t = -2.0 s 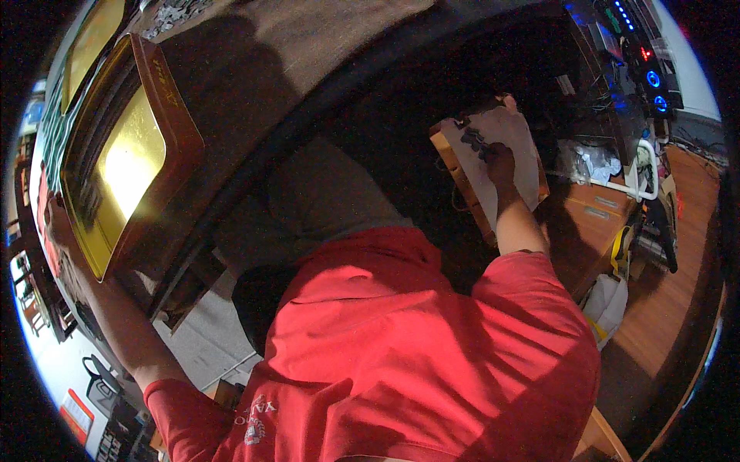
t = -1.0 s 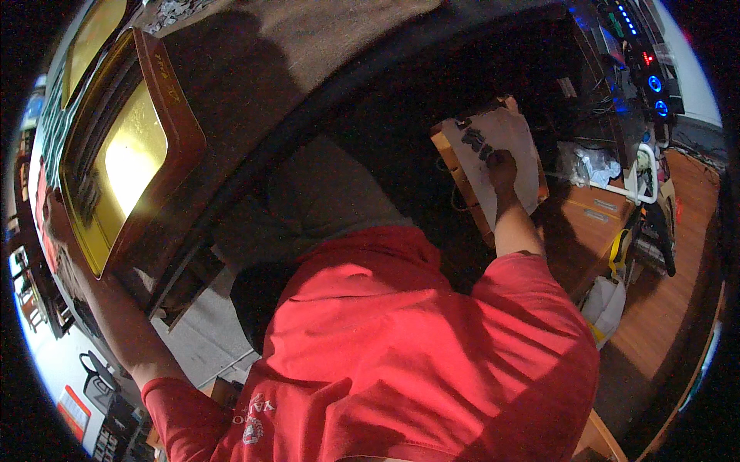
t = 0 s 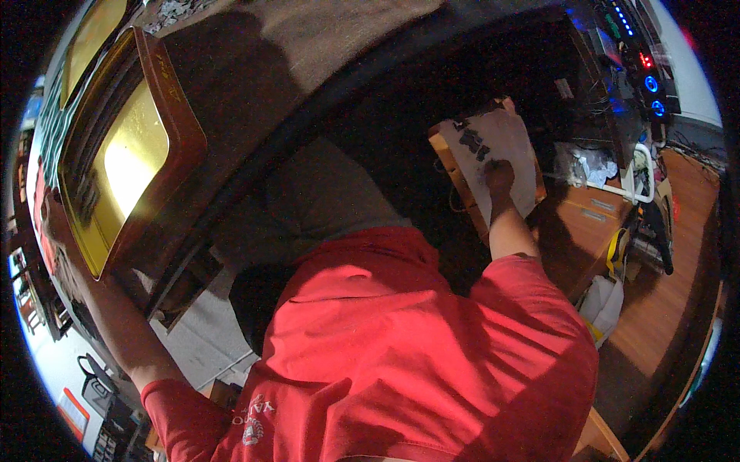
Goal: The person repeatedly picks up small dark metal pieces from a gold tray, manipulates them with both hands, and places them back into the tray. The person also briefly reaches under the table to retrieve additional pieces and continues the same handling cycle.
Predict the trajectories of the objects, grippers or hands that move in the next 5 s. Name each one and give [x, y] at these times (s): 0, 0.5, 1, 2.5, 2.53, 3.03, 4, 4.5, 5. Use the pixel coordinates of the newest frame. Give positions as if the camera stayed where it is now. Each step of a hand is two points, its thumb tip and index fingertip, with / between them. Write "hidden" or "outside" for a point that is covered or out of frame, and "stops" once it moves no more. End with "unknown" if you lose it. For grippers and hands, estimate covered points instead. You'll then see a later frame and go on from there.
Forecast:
stack of small dark metal pieces: hidden hidden hidden [49, 164] [49, 166] [61, 171] [66, 164] hidden hidden
left hand: [50, 186]/[49, 180] [52, 188]/[51, 183] [54, 184]/[56, 178] [45, 171]/[43, 131] [44, 172]/[41, 134] [45, 192]/[45, 149] [69, 173]/[69, 123] [76, 166]/[69, 122] [59, 138]/[75, 123]
right hand: [487, 162]/[496, 163] [482, 169]/[490, 169] [493, 177]/[497, 177] [55, 189]/[31, 146] [58, 198]/[37, 147] [84, 191]/[55, 164] [54, 152]/[54, 145] [63, 172]/[58, 168] unknown

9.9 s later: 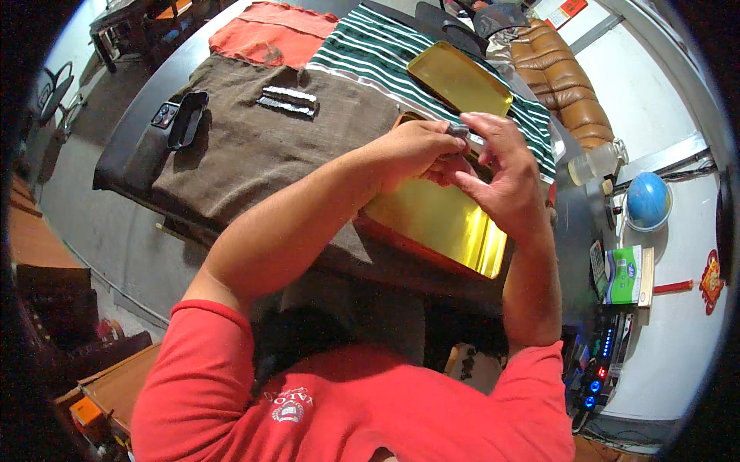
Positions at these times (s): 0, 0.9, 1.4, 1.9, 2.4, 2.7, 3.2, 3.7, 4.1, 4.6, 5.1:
stack of small dark metal pieces: [458, 132] [450, 146] [447, 145] [450, 119] [452, 122] [453, 123] [454, 126] [418, 184] [412, 174] stops
left hand: [462, 142]/[468, 149] [460, 132]/[463, 148] [450, 124]/[464, 141] [461, 136]/[464, 147] [461, 139]/[463, 109] [459, 147]/[461, 109] [440, 112]/[425, 73] [413, 71]/[394, 47] [414, 71]/[403, 51] stops
right hand: [458, 173]/[467, 118] [451, 152]/[442, 123] [442, 151]/[439, 125] [461, 122]/[459, 115] [447, 130]/[450, 131] [452, 139]/[452, 137] [463, 132]/[464, 124] [416, 175]/[419, 169] [412, 162]/[417, 156] [431, 168]/[430, 165] [426, 171]/[426, 169]

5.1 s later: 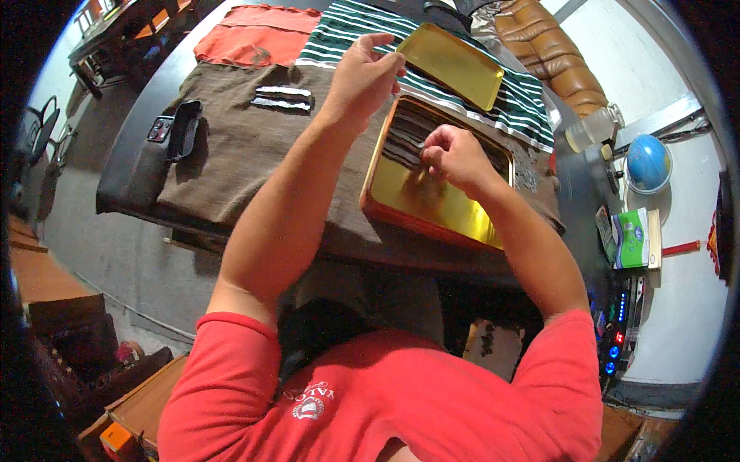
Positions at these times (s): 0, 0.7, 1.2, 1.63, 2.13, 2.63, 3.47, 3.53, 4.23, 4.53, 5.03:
left hand: [403, 55]/[394, 40] [359, 59]/[354, 46] [345, 59]/[338, 46] [334, 54]/[329, 44] [336, 58]/[335, 47] [303, 50]/[304, 48] [297, 67]/[300, 66] [309, 71]/[311, 70] [400, 86]/[395, 58] [399, 173]/[438, 119] [389, 162]/[439, 107]
right hand: [427, 152]/[427, 150] [357, 158]/[351, 144] [242, 200]/[239, 190] [293, 181]/[290, 167] [545, 321]/[548, 322] [468, 377]/[470, 378] [478, 344]/[481, 348] [475, 350]/[479, 353] [463, 370]/[467, 371] [469, 368]/[473, 367] [501, 356]/[496, 353]

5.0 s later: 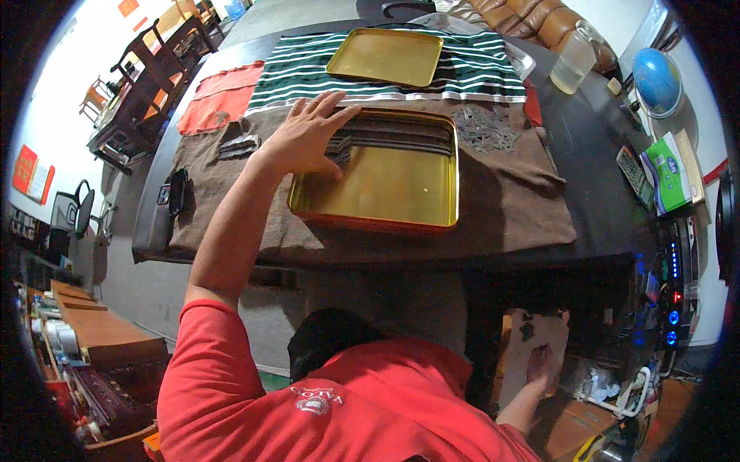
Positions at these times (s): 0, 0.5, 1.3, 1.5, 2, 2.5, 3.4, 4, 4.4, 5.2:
stack of small dark metal pieces: hidden [552, 341] [431, 132] [387, 113] [389, 141] [381, 130] [392, 137] [382, 142] [384, 142] [377, 136]
left hand: [334, 171]/[359, 105] [341, 169]/[352, 130] [405, 132]/[430, 108] [378, 111]/[405, 104] [380, 129]/[405, 124] [384, 136]/[400, 125] [389, 145]/[392, 166] [372, 142]/[390, 159] [368, 139]/[398, 155] [368, 134]/[396, 129]
right hand: [547, 346]/[542, 343] [560, 337]/[557, 333] [422, 114]/[425, 107] [388, 117]/[390, 97] [389, 166]/[378, 118] [392, 130]/[386, 105] [399, 112]/[393, 120] [386, 126]/[379, 138] [399, 113]/[379, 128] [380, 164]/[375, 117]

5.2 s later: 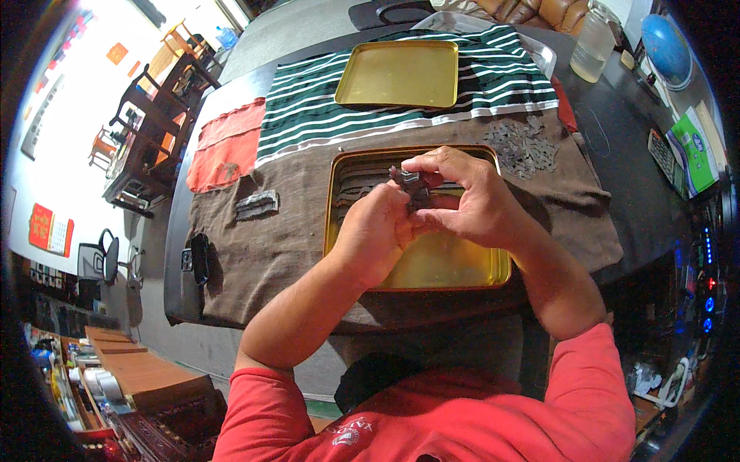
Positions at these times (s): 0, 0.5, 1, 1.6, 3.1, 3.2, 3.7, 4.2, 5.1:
stack of small dark metal pieces: [412, 188] [415, 192] [416, 196] [417, 200] [419, 200] [419, 199] [421, 200] [417, 185] [422, 195]
left hand: [401, 188]/[432, 175] [391, 176]/[428, 172] [404, 193]/[428, 182] [412, 194]/[430, 191] [417, 203]/[438, 181] [416, 201]/[437, 180] [406, 187]/[432, 179] [425, 193]/[440, 176] [433, 209]/[424, 150]
right hand: [419, 221]/[406, 167] [415, 224]/[401, 161] [418, 230]/[402, 166] [415, 230]/[398, 171] [416, 229]/[404, 173] [416, 229]/[405, 174] [417, 227]/[406, 170] [417, 223]/[412, 165] [428, 215]/[428, 197]

